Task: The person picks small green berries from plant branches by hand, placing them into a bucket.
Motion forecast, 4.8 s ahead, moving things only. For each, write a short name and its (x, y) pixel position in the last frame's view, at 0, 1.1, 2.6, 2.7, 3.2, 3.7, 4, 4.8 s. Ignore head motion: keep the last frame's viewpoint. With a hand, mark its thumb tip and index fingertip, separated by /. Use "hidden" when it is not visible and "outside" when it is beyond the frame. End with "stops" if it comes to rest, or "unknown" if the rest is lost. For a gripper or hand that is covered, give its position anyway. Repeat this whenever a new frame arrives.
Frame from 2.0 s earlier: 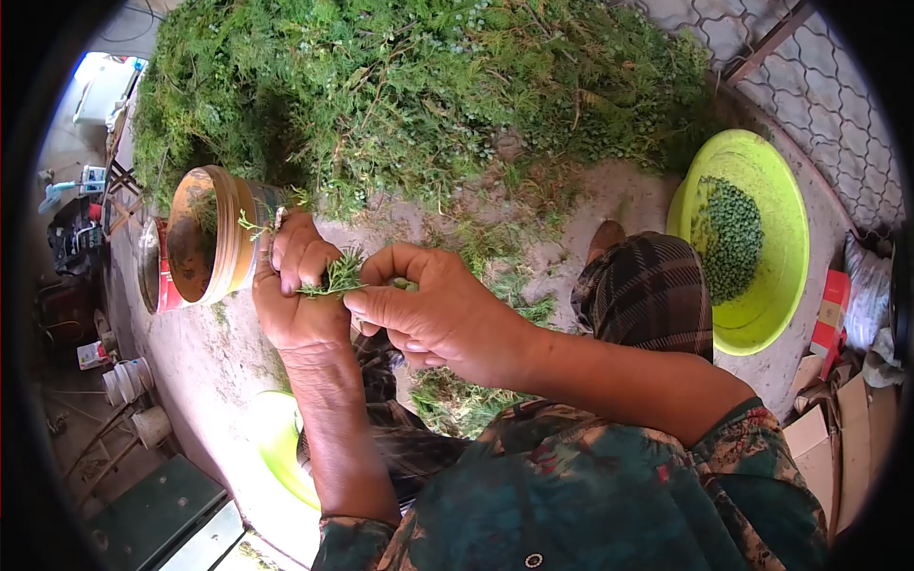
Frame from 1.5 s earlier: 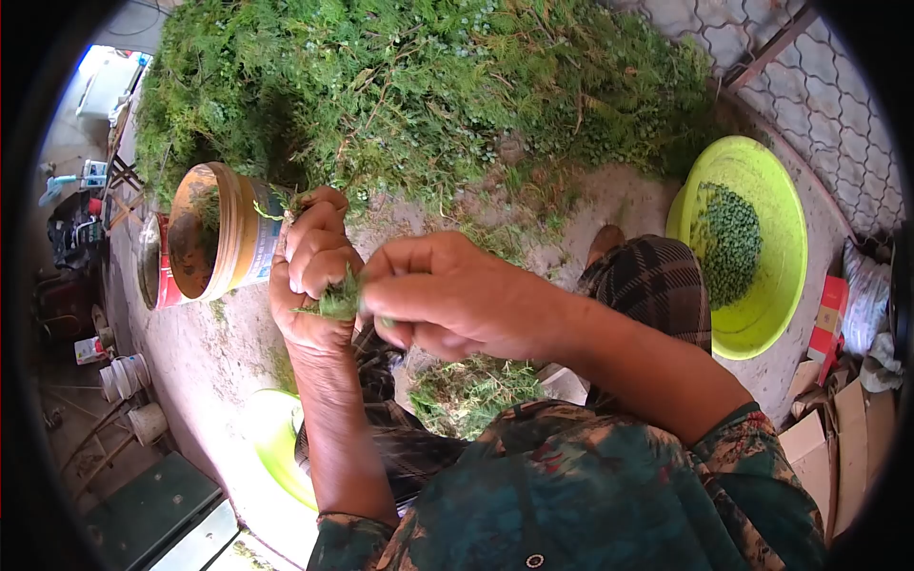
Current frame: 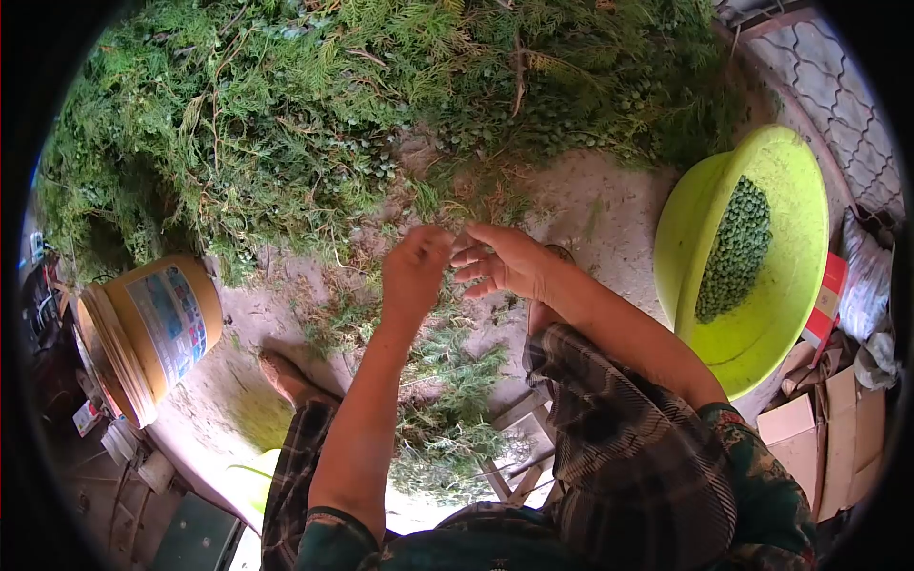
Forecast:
handful of small green berries: hidden (490, 233) (471, 236) (476, 223) (490, 203) (499, 188) (501, 176) (510, 188)
left hand: (453, 242)/(450, 235) (407, 180)/(398, 169) (398, 191)/(399, 186) (387, 173)/(386, 169) (392, 147)/(393, 142) (499, 222)/(489, 195) (488, 205)/(486, 196) (458, 237)/(459, 220)
right hand: (469, 228)/(461, 242) (482, 208)/(473, 222) (462, 205)/(450, 223) (473, 197)/(459, 216) (505, 173)/(480, 178) (518, 158)/(492, 157) (521, 148)/(493, 147) (532, 159)/(504, 161)

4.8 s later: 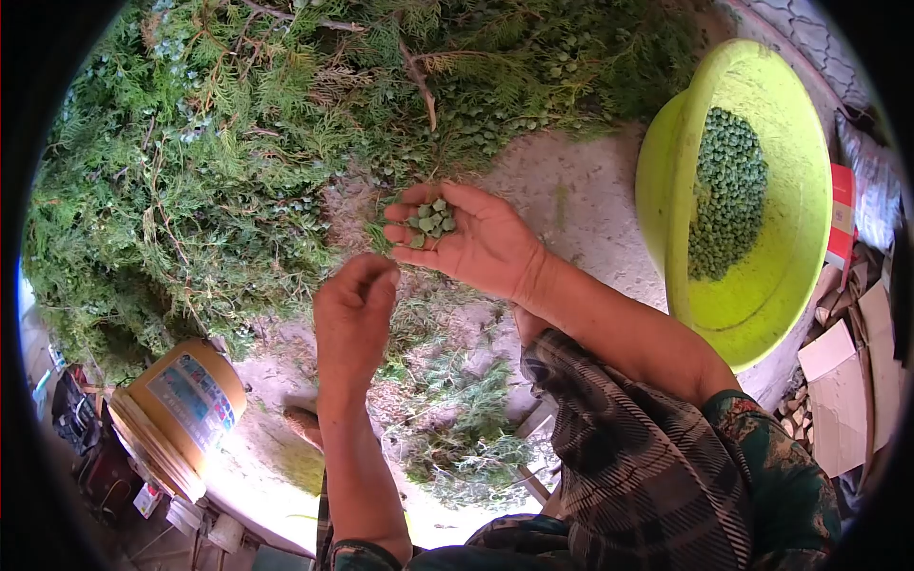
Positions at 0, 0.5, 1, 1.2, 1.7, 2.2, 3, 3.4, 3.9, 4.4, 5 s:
handful of small green berries: (431, 220) (436, 225) (449, 247) (454, 254) (468, 254) (457, 249) (467, 267) (486, 246) (485, 252) (484, 248) (480, 254)
left hand: (398, 284)/(395, 266) (422, 255)/(412, 232) (409, 261)/(409, 257) (402, 269)/(411, 262) (373, 179)/(370, 169) (415, 239)/(414, 231) (402, 236)/(405, 228) (414, 192)/(406, 190) (415, 194)/(404, 192) (398, 204)/(391, 196) (379, 217)/(381, 210)
right hand: (446, 180)/(417, 194) (449, 190)/(425, 198) (430, 224)/(416, 242) (445, 220)/(435, 236) (460, 222)/(453, 241) (452, 217)/(439, 228) (443, 250)/(445, 255) (478, 220)/(464, 230) (475, 224)/(463, 229) (476, 219)/(463, 230) (469, 217)/(460, 239)

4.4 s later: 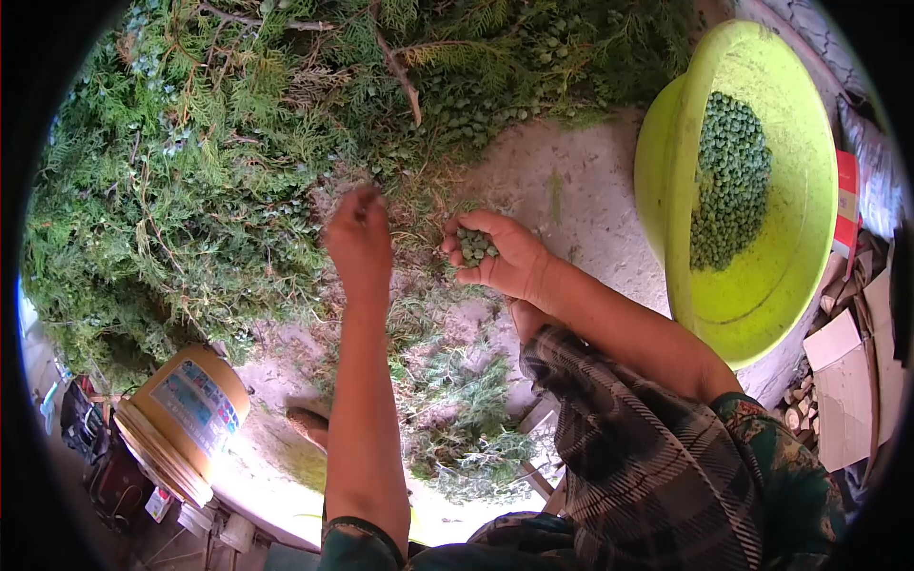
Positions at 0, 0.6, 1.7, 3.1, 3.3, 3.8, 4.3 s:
handful of small green berries: (476, 246) (471, 252) (469, 251) (464, 254) (467, 264) (472, 257) (477, 250)
left hand: (385, 204)/(378, 195) (366, 218)/(368, 211) (386, 270)/(386, 260) (398, 253)/(393, 248) (397, 254)/(396, 247) (431, 275)/(414, 242) (445, 296)/(450, 277)
right hand: (466, 215)/(453, 228) (458, 214)/(450, 237) (453, 216)/(449, 238) (452, 223)/(444, 232) (442, 229)/(438, 243) (430, 269)/(438, 273) (459, 215)/(461, 235)

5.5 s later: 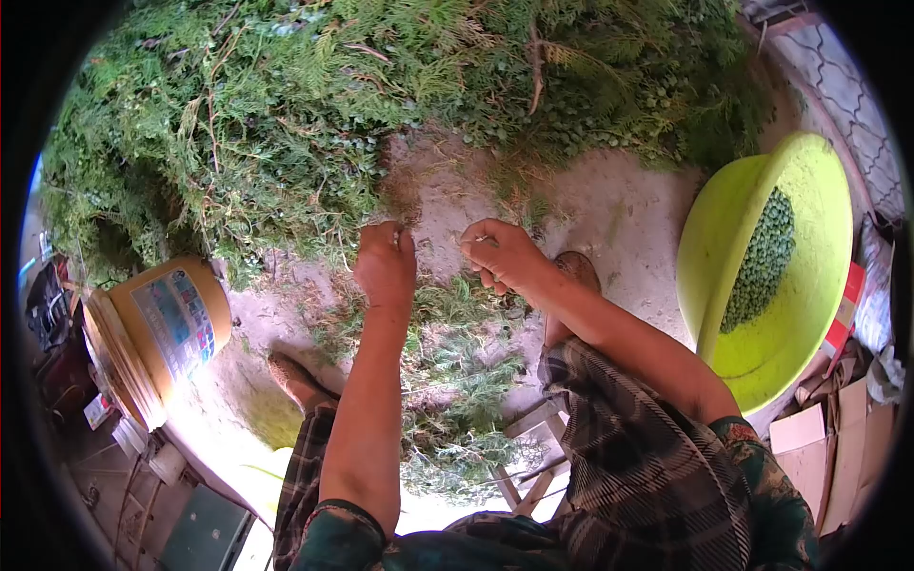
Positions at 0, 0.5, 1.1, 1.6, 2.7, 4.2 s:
left hand: (404, 233)/(396, 228) (365, 239)/(357, 233) (457, 281)/(450, 258) (383, 252)/(382, 242) (444, 257)/(421, 233) (465, 225)/(461, 206)
right hand: (464, 247)/(465, 248) (469, 252)/(477, 267) (457, 273)/(459, 280) (462, 259)/(468, 275) (481, 245)/(482, 256) (503, 243)/(489, 223)

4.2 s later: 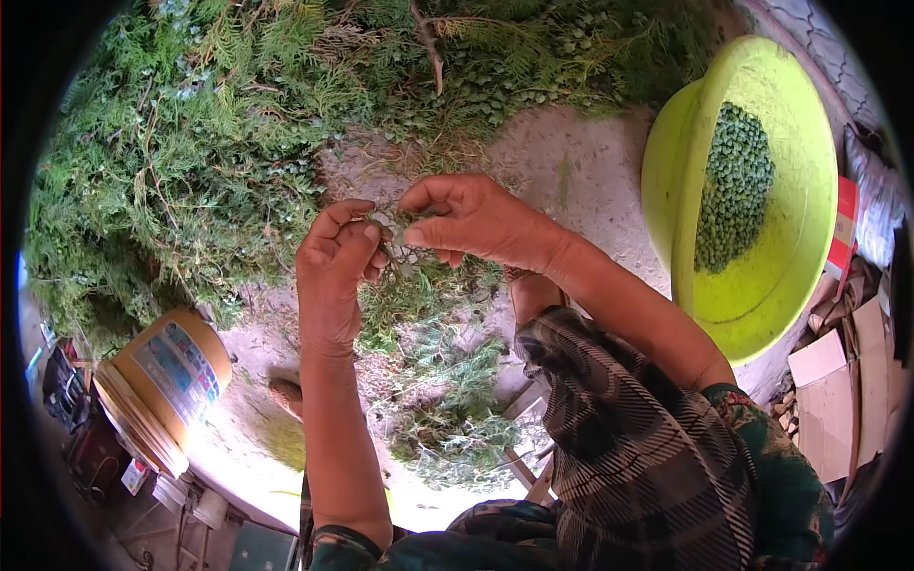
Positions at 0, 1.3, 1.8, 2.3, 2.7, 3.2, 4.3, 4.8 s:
handful of small green berries: hidden hidden (411, 247) (406, 245) (440, 228) (439, 262) (447, 246) (438, 266)
thin cypress twig with berries: (388, 240) (346, 272) (366, 272) (364, 274) hidden hidden hidden hidden
left hand: (373, 227)/(372, 209) (312, 230)/(315, 241) (334, 226)/(332, 237) (322, 225)/(324, 236) (395, 334)/(401, 334) (335, 243)/(326, 243) (317, 272)/(312, 261) (335, 283)/(327, 274)
right hand: (411, 236)/(403, 217) (427, 216)/(427, 219) (375, 268)/(386, 271) (378, 266)/(384, 263) (445, 201)/(435, 220) (419, 236)/(423, 252) (423, 218)/(421, 240) (421, 242)/(416, 251)

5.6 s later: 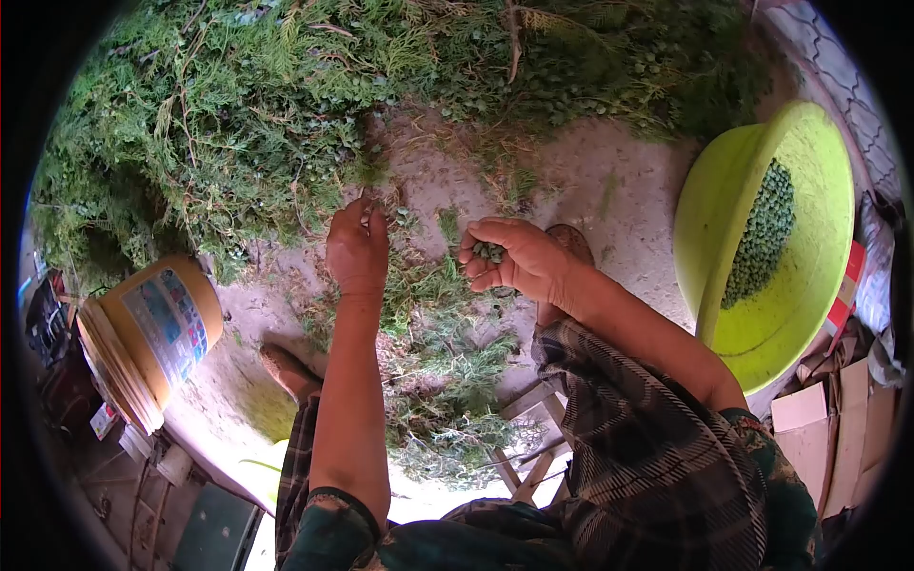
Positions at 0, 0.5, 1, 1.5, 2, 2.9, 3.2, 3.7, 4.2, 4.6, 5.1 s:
left hand: (373, 213)/(369, 203) (398, 231)/(389, 215) (401, 222)/(391, 209) (332, 169)/(326, 163) (434, 262)/(430, 244) (319, 244)/(320, 237) (319, 211)/(316, 199) (330, 219)/(327, 211) (316, 247)/(316, 246) (337, 257)/(332, 250) (312, 238)/(306, 232)
right hand: (476, 224)/(468, 244) (478, 218)/(468, 234) (478, 221)/(467, 239) (479, 221)/(471, 242) (471, 222)/(453, 236) (475, 224)/(471, 244) (476, 224)/(470, 243) (475, 224)/(463, 243) (478, 222)/(467, 241) (476, 224)/(465, 242) (792, 207)/(828, 253)

